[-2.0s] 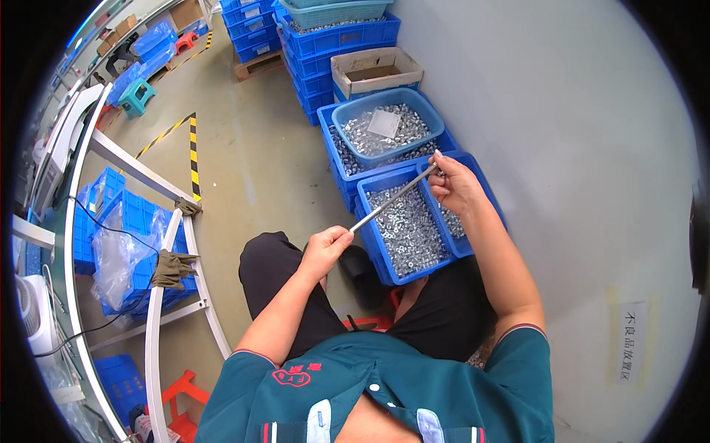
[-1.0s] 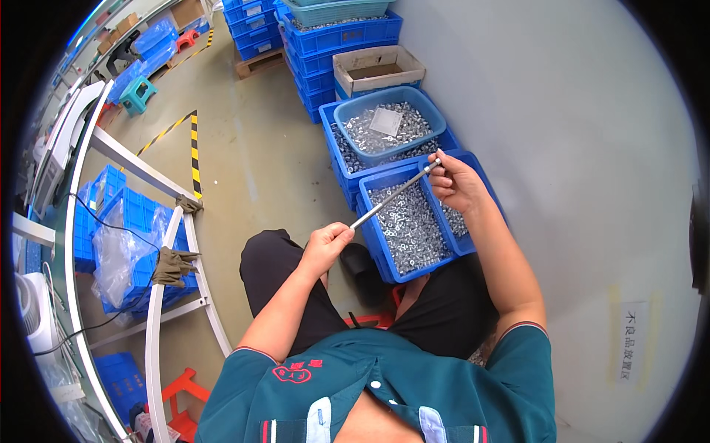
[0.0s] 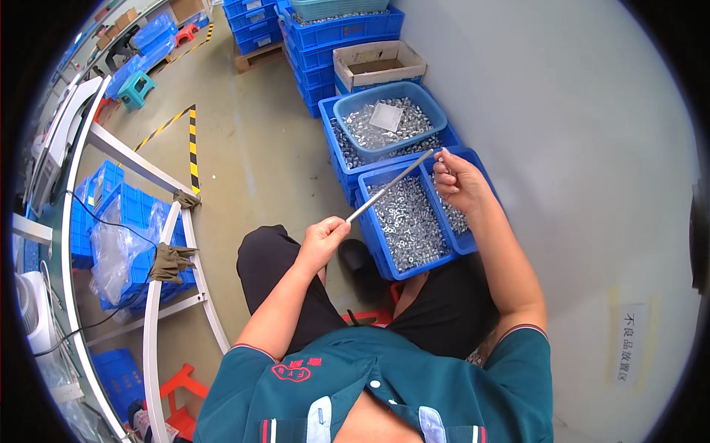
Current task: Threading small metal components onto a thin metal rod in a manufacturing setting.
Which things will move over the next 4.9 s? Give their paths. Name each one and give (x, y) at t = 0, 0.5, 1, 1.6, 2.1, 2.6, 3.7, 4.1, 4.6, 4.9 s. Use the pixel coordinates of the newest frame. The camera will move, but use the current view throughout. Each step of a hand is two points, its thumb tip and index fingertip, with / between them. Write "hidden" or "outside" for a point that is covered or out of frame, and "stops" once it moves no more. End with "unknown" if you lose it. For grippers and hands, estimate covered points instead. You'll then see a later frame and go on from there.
handful of small metal nuts: (444, 165) (442, 166) (420, 197) (442, 164) hidden hidden hidden hidden (447, 160) (444, 160)
right hand: (444, 151)/(437, 157) (441, 149)/(432, 157) (411, 176)/(398, 176) (444, 147)/(437, 152) (434, 160)/(439, 166) (403, 194)/(395, 191) (438, 161)/(435, 166) (396, 194)/(388, 193) (450, 144)/(444, 158) (449, 139)/(437, 155)

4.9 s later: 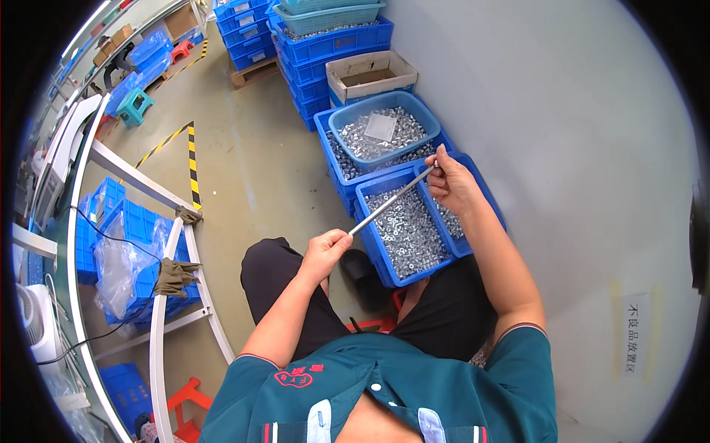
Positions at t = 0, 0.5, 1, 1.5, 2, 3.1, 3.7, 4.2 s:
thin metal rod: (390, 200) (386, 202) (390, 202) (395, 202) (395, 204) (377, 184) (378, 185) (380, 188)
right hand: (443, 146)/(431, 162) (428, 152)/(421, 166) (424, 182)/(414, 166) (440, 153)/(435, 142) (439, 162)/(434, 144) (401, 242)/(413, 227) (403, 221)/(402, 228) (423, 218)/(414, 218)

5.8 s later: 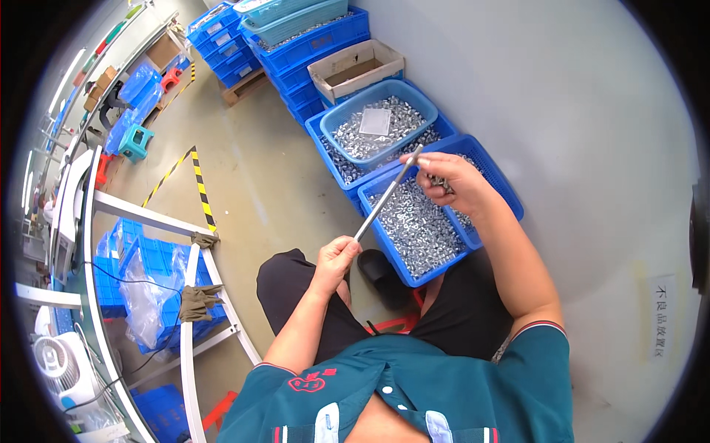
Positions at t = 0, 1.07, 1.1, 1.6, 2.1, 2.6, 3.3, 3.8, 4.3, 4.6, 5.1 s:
handful of small metal nuts: (440, 182) (450, 171) (450, 171) (431, 182) (438, 173) (445, 171) (439, 174) (437, 176) (435, 178) (441, 173) (439, 170)
right hand: (425, 160)/(408, 160) (439, 150)/(428, 153) (438, 151)/(426, 154) (414, 161)/(400, 166) (428, 157)/(420, 157) (433, 150)/(424, 154) (419, 154)/(428, 158) (403, 177)/(410, 177) (427, 161)/(419, 163) (432, 150)/(425, 156) (431, 148)/(422, 155)

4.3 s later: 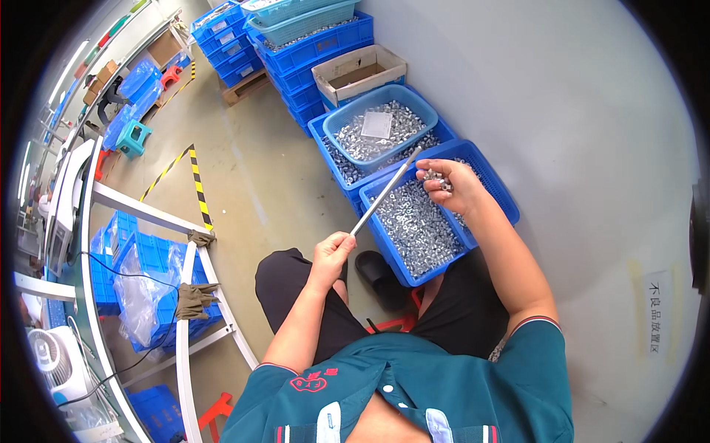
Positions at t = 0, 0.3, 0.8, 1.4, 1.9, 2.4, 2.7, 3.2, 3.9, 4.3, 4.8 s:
thin metal rod: (384, 194) (384, 198) (385, 200) (387, 202) (381, 196) (385, 199) (388, 203) (378, 179) (417, 145) (420, 147) (414, 150)
handful of small metal nuts: (438, 179) (444, 174) (442, 171) (444, 176) (429, 189) (444, 173) (443, 173) (432, 182) (422, 208) (420, 208) (444, 192)
left hand: (353, 238)/(356, 244) (352, 241)/(354, 247) (351, 244)/(353, 248) (351, 244)/(353, 248) (349, 241)/(352, 246) (349, 244)/(351, 248) (351, 246)/(353, 249) (351, 230)/(355, 238) (405, 204)/(402, 198) (399, 205)/(401, 199) (387, 203)/(389, 214)
right hand: (431, 163)/(423, 165) (436, 152)/(429, 158) (435, 151)/(426, 157) (432, 155)/(424, 157) (416, 172)/(408, 172) (435, 148)/(429, 157) (432, 146)/(425, 156) (425, 159)/(418, 167) (408, 190)/(408, 194) (407, 188)/(401, 196) (396, 204)/(395, 202)

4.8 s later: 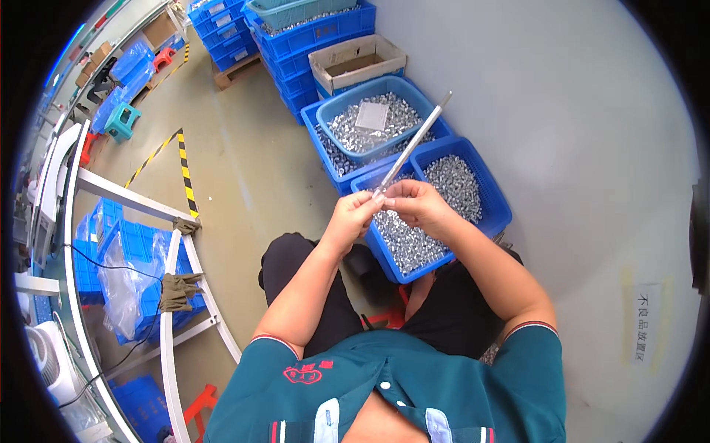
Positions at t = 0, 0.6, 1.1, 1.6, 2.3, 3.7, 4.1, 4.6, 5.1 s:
thin metal rod: (412, 145) (400, 180) (390, 185) (380, 175) (389, 172) (410, 168) (393, 172) (390, 190) (389, 189)
handful of small metal nuts: (440, 190) (472, 171) (457, 178) (442, 185) (516, 200) (507, 239) (463, 173) (458, 166) (450, 164)
left hand: (380, 198)/(381, 210) (353, 221)/(356, 231) (344, 225)/(346, 234) (341, 219)/(343, 230) (345, 217)/(348, 228) (363, 215)/(365, 230) (350, 217)/(354, 231) (345, 226)/(346, 238) (343, 228)/(342, 239)
right hand: (390, 200)/(388, 198) (463, 148)/(459, 146) (428, 170)/(425, 166) (432, 172)/(424, 166) (515, 177)/(503, 170) (506, 224)/(499, 219) (456, 150)/(451, 161) (452, 142)/(445, 149) (437, 141)/(433, 149)

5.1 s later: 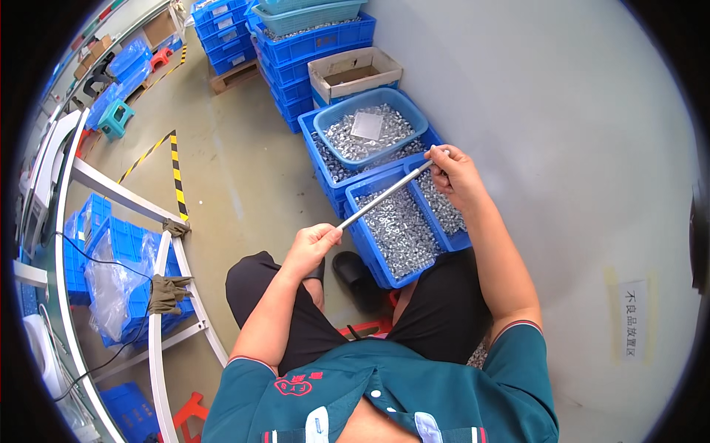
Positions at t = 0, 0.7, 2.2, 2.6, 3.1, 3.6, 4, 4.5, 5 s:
thin metal rod: (385, 195) (381, 187) (377, 189) (378, 191) (380, 197) (388, 189) (405, 184) (411, 204) (381, 201)
handful of small metal nuts: (445, 171) (446, 167) (437, 186) (449, 172) (446, 176) (443, 189) (444, 192) (445, 196) (446, 199)
left hand: (340, 231)/(338, 243) (339, 227)/(339, 237) (336, 230)/(336, 240) (335, 229)/(335, 241) (336, 231)/(335, 242) (346, 226)/(345, 240) (369, 195)/(376, 225) (375, 211)/(373, 235) (345, 213)/(347, 236)
right hand: (434, 149)/(429, 156) (433, 153)/(426, 156) (422, 163)/(412, 162) (444, 149)/(435, 153) (434, 154)/(428, 158) (427, 168)/(419, 171) (390, 229)/(380, 218) (422, 204)/(415, 200) (436, 184)/(434, 190)

